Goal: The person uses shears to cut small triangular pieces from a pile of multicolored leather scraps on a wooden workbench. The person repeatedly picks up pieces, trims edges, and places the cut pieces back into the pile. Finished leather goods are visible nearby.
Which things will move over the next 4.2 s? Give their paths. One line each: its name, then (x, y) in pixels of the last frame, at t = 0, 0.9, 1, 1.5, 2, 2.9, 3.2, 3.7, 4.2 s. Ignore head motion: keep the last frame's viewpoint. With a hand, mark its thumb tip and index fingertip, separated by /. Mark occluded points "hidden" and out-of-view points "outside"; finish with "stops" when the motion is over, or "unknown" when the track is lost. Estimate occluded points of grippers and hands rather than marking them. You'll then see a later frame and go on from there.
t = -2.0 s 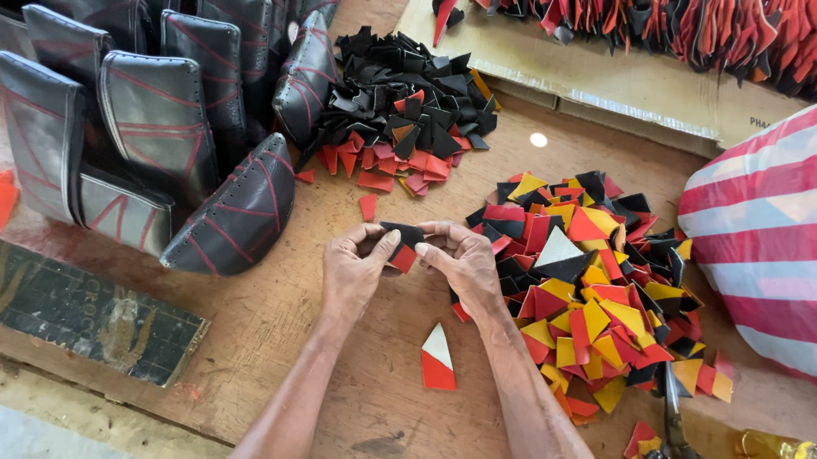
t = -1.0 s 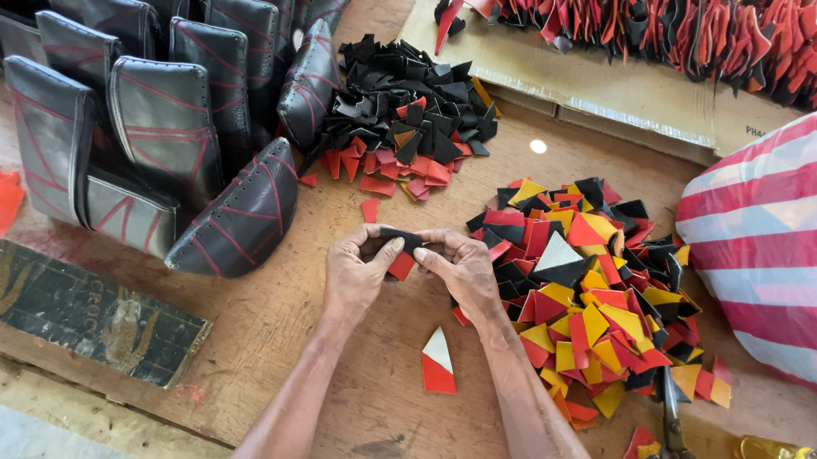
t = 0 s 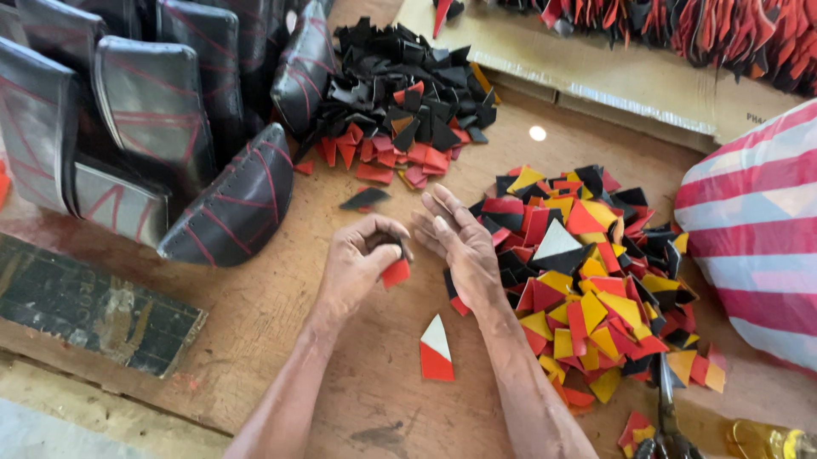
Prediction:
black and red leather piece: (393, 264) (445, 333) (449, 349) (466, 364) (466, 376) (439, 371) (437, 363) stops
black-handled metal shears: (665, 418) (665, 418) (665, 418) (665, 418) (665, 418) (665, 418) (655, 424) outside outside
yellow and orange leather piece: hidden hidden (554, 397) (554, 397) (554, 397) (554, 397) (553, 396) (542, 379) (525, 388)
left hand: (395, 248)/(403, 236) (439, 320)/(447, 307) (448, 340)/(454, 328) (444, 297)/(453, 292) (429, 344)/(436, 316) (441, 383)/(452, 339) (538, 397)/(535, 357) (525, 378)/(521, 364) (507, 371)/(509, 355)
right hand: (440, 221)/(436, 193) (492, 256)/(484, 235) (534, 280)/(525, 259) (498, 403)/(505, 376) (456, 390)/(482, 366) outside/(598, 457) outside/(691, 447) outside outside

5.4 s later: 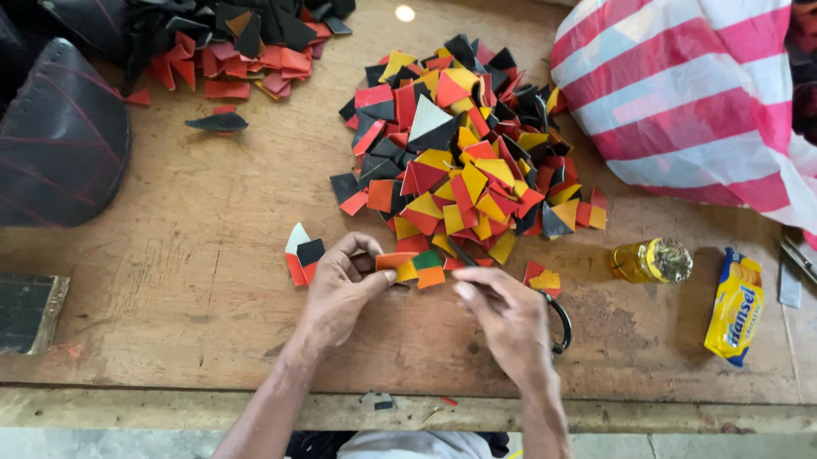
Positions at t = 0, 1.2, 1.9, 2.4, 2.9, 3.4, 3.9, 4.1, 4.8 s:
black and red leather piece: (311, 259) (311, 259) (311, 259) (311, 259) (319, 257) (317, 264) (252, 242) stops
white and red leather piece: (296, 252) (296, 252) (296, 252) (296, 252) (299, 247) (294, 263) (230, 254) stops
yellow and orange leather piece: (397, 265) (405, 273) (412, 284) (401, 282) (388, 298) (376, 305) (378, 305) (365, 300) (266, 262)
green and orange leather piece: (429, 268) (429, 268) (429, 268) (429, 268) (429, 268) (429, 268) (429, 268) (425, 269) (419, 289)
left hand: (395, 268)/(390, 246) (394, 265)/(389, 251) (396, 292)/(390, 276) (391, 300)/(379, 274) (319, 276)/(308, 247) (318, 279)/(319, 247) (362, 318)/(362, 296) (345, 306)/(352, 296) (390, 307)/(413, 257)
right hand: (462, 290)/(458, 274) (436, 312)/(445, 279) (441, 273)/(436, 261) (424, 281)/(424, 263) (415, 293)/(412, 280) (406, 302)/(407, 285) (451, 296)/(459, 274) (441, 285)/(446, 256) (434, 280)/(435, 270)

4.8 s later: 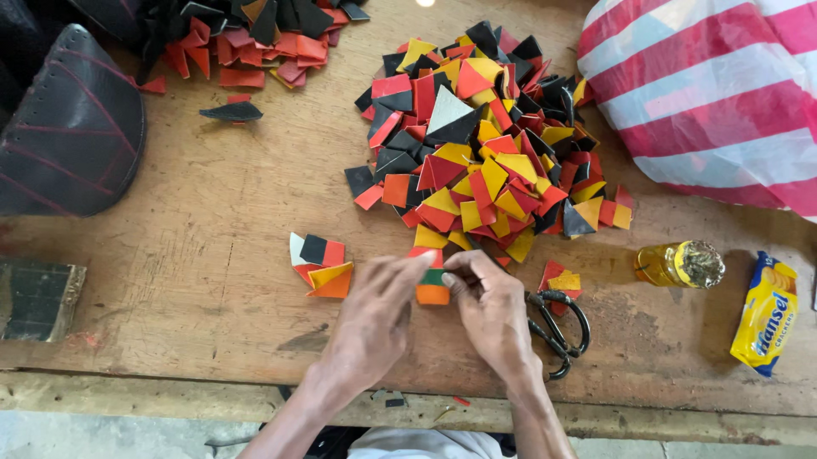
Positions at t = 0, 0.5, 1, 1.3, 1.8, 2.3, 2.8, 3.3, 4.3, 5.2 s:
black-handled metal shears: (526, 300) (526, 300) (526, 300) (526, 300) (523, 304) (567, 324) (445, 293) (448, 282) (425, 279) (429, 278)
green and orange leather piece: (433, 287) (451, 295) (433, 284) (436, 286) (423, 257) (391, 250) (391, 217) (361, 212) (359, 189) (349, 199)
left hand: (402, 302)/(426, 253) (397, 287)/(417, 257) (313, 260)/(297, 231) (430, 295)/(436, 277) (407, 258)/(418, 245) (402, 254)/(403, 234) (399, 225)/(386, 197) (383, 215)/(368, 189) (386, 203)/(367, 159) (392, 202)/(371, 173)
right hand: (446, 276)/(448, 266) (469, 295)/(465, 278) (454, 295)/(455, 277) (458, 293)/(454, 278) (535, 351)/(554, 311) (548, 366)/(558, 348) (424, 337)/(430, 307) (427, 325)/(432, 298) (403, 314)/(415, 300) (406, 318)/(410, 298)

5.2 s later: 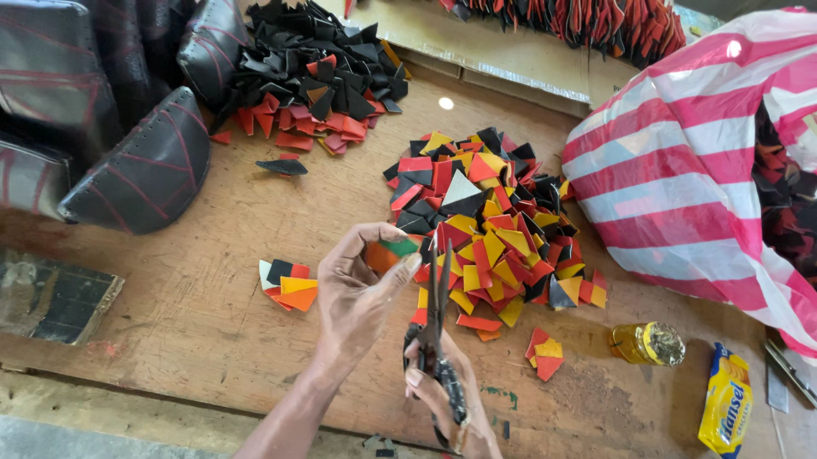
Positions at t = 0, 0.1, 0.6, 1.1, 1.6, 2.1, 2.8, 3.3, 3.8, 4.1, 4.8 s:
black-handled metal shears: (433, 334) (439, 338) (439, 343) (429, 337) (427, 337) (428, 336) (424, 339) (430, 342) (451, 382) (475, 399) (483, 369)
green and orange leather piece: (391, 252) (391, 258) (407, 257) (405, 254) (402, 252) (401, 252) (404, 254) (412, 275) (336, 287) (307, 272) (305, 289)
yellow and red four-sided leather piece: (423, 307) (423, 307) (423, 307) (423, 307) (423, 307) (423, 307) (423, 307) (423, 307) (423, 307) (423, 307) (429, 292)
left hand: (413, 262)/(399, 236) (409, 265)/(394, 233) (407, 277)/(402, 236) (409, 272)/(410, 245) (411, 269)/(409, 242) (412, 269)/(412, 240) (412, 273)/(412, 243) (421, 295)/(423, 266) (345, 299)/(353, 266) (349, 284)/(349, 260) (413, 288)/(409, 260)
right hand: (407, 370)/(410, 353) (416, 374)/(418, 354) (418, 385)/(421, 366) (407, 371)/(419, 356) (406, 367)/(416, 358) (408, 365)/(416, 364) (406, 365)/(416, 370) (415, 364)/(420, 371) (449, 412)/(467, 389) (474, 420)/(489, 399) (457, 395)/(462, 389)

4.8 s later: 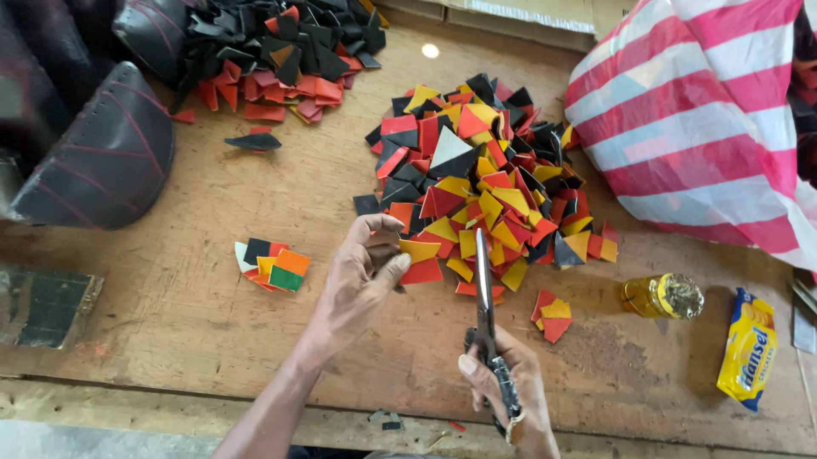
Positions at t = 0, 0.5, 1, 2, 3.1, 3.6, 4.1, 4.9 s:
black-handled metal shears: (486, 334) (448, 324) (442, 317) (440, 316) (445, 318) (477, 320) (497, 321) (468, 300)
yellow and red four-sided leather piece: (420, 261) (404, 241) (403, 238) (409, 246) (421, 264) (330, 253) (276, 259) (276, 259)
left hand: (407, 257)/(399, 228) (411, 256)/(401, 229) (412, 245)/(407, 222) (419, 253)/(417, 229) (431, 277)/(428, 249) (340, 250)/(338, 229) (427, 245)/(417, 223) (405, 257)/(410, 224)
right hand: (462, 361)/(468, 354) (426, 359)/(431, 344) (418, 346)/(432, 344) (419, 333)/(428, 338) (427, 333)/(429, 343) (449, 339)/(461, 340) (475, 334)/(476, 343) (448, 313)/(460, 333)

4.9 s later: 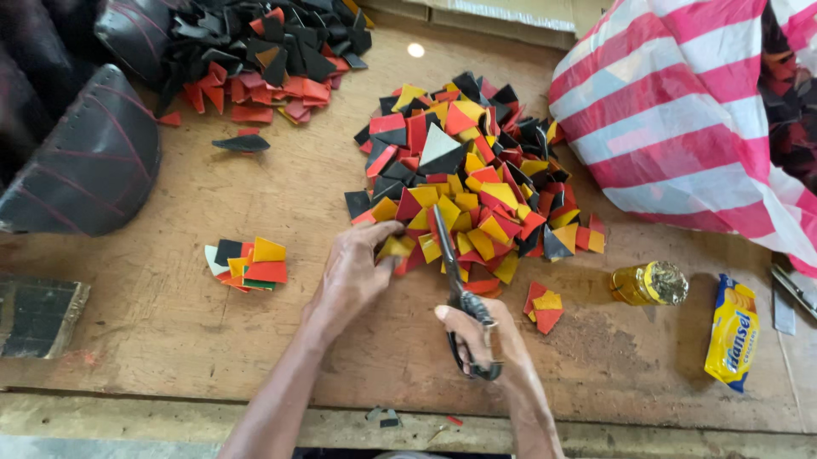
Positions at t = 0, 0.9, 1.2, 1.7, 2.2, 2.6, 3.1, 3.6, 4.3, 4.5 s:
black-handled metal shears: (460, 296) (460, 309) (436, 321) (460, 306) (440, 296) (436, 293) (433, 287) (429, 289) (473, 298) (470, 296)
yellow and red pointed leather piece: (398, 252) (391, 233) (380, 222) (387, 221) (402, 212) (393, 212) (399, 213) (398, 222) (270, 266) (270, 266)
left hand: (396, 256)/(399, 222) (399, 238)/(400, 218) (382, 218)/(387, 215) (388, 217)/(392, 203) (412, 219)/(406, 193) (409, 218)/(401, 188) (410, 219)/(406, 194) (412, 225)/(404, 200) (351, 259)/(349, 237) (428, 269)/(418, 234)
right hand: (440, 310)/(453, 330) (441, 336)/(443, 342) (425, 345)/(426, 359) (442, 341)/(444, 341) (413, 323)/(420, 313) (411, 311)/(423, 318) (409, 305)/(420, 314) (408, 305)/(416, 317) (449, 317)/(454, 320) (446, 316)/(454, 319)

